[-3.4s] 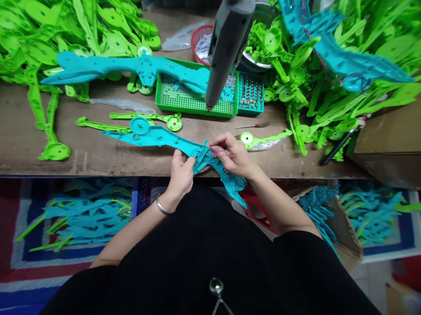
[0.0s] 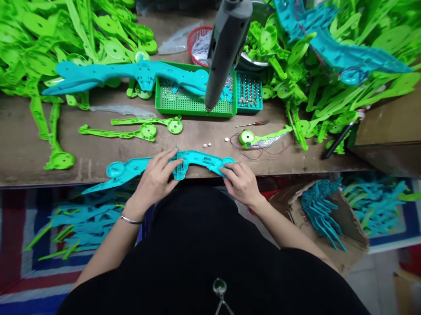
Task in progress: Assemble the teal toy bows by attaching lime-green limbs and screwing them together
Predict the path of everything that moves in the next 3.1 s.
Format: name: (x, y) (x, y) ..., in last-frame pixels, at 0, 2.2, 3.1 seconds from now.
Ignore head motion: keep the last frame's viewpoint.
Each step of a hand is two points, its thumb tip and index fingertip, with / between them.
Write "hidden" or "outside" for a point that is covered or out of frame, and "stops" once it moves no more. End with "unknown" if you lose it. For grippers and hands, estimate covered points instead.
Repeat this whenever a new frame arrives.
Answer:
green limb with clear blade: (264, 138) (264, 138) (253, 148)
left hand: (176, 174)/(184, 163) (211, 174)/(211, 174) (217, 144)/(219, 137)
right hand: (225, 176)/(219, 172) (245, 186)/(245, 187) (276, 140)/(264, 130)

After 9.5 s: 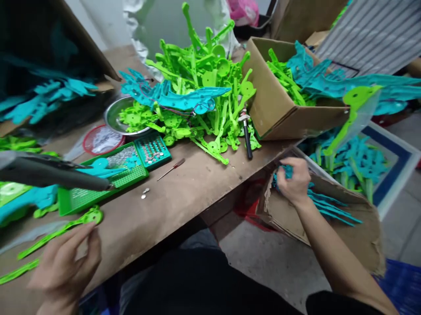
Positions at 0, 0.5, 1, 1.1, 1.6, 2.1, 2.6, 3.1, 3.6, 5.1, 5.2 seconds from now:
teal bow half with LED wires: (158, 93) (169, 94) (154, 53) (162, 52) (160, 156) (130, 239) (127, 230) (123, 233) (133, 227) (126, 228) (126, 228)
left hand: (101, 233)/(98, 221) (57, 280)/(42, 276) (95, 258)/(94, 254) (104, 247)/(101, 240) (148, 205)/(154, 198) (75, 281)/(99, 273) (79, 256)/(95, 235) (68, 289)/(89, 265) (82, 278)/(77, 261) (84, 268)/(74, 250) (81, 267)/(79, 250)
right hand: (279, 170)/(279, 163) (178, 110)/(178, 97) (174, 86)/(168, 66) (184, 97)/(176, 75) (147, 230)/(144, 205) (164, 222)/(147, 201) (139, 229)/(130, 221) (120, 226)/(125, 226) (124, 228)/(132, 227) (121, 222)/(121, 219) (115, 218)/(116, 215)

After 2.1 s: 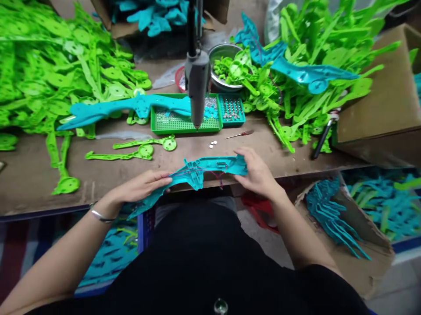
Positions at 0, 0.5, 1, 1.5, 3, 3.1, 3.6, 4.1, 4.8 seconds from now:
teal bow half with LED wires: (193, 172) (187, 163) (183, 164) (187, 164) (188, 162) (189, 162) (194, 167) (196, 174) (184, 163)
left hand: (174, 179)/(178, 183) (167, 165)/(173, 157) (165, 182)/(174, 174) (160, 181)/(154, 169) (160, 176)/(153, 160) (159, 174)/(156, 162) (156, 161)/(142, 159) (154, 173)/(148, 169) (152, 183)/(144, 170)
right hand: (234, 172)/(232, 148) (215, 167)/(209, 158) (196, 159)/(195, 161) (195, 162)/(196, 164) (198, 156)/(196, 154) (199, 150)/(196, 149) (188, 161)/(189, 167) (210, 125)/(206, 122) (223, 163)/(220, 150)

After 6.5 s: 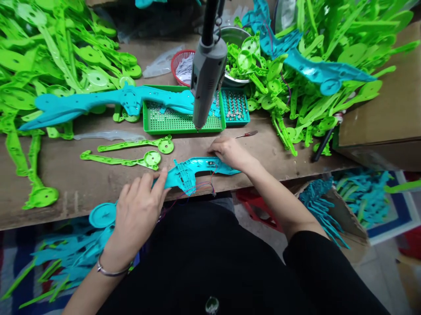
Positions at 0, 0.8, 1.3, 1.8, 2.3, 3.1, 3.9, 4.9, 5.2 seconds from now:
teal bow half with LED wires: (185, 175) (186, 176) (186, 175) (190, 174) (190, 173) (190, 172) (191, 167) (194, 163) (194, 163)
silver button battery: (214, 144) (214, 144) (211, 145) (213, 161) (211, 161) (213, 162) hidden hidden hidden
silver button battery: (210, 151) (210, 162) hidden hidden hidden hidden hidden hidden hidden
left hand: (168, 187)/(166, 169) (170, 188)/(166, 170) (170, 187)/(167, 170) (175, 185)/(171, 170) (174, 184)/(172, 168) (175, 184)/(173, 168) (177, 175)/(177, 160) (152, 219)/(159, 215) (167, 214)/(172, 210)
right hand: (215, 149)/(207, 155) (213, 162)/(207, 165) (216, 146)/(210, 146) (214, 161)/(211, 160) (212, 161)/(210, 160) (215, 161)/(216, 160) (211, 167)/(207, 153) (216, 194)/(217, 190) (220, 194)/(220, 188)

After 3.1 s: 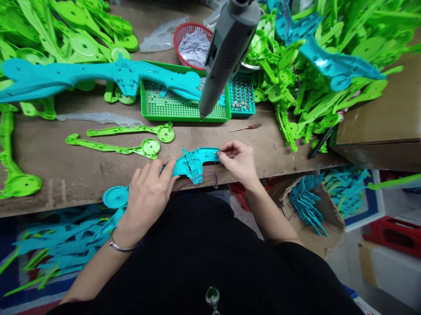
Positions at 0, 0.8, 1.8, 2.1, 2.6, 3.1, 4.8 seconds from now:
teal bow half with LED wires: (193, 164) (193, 158) (196, 154) stops
left hand: (177, 175)/(175, 159) (179, 166)/(179, 150) (151, 211)/(157, 207) (165, 205)/(170, 201) (167, 210)/(164, 212) (173, 204)/(170, 206) (183, 187)/(189, 178)
right hand: (219, 153)/(219, 152) (214, 159)/(211, 144) (218, 187)/(219, 183) (222, 187)/(222, 181) (222, 184)/(223, 178) (225, 186)/(227, 178) (261, 198)/(261, 183)

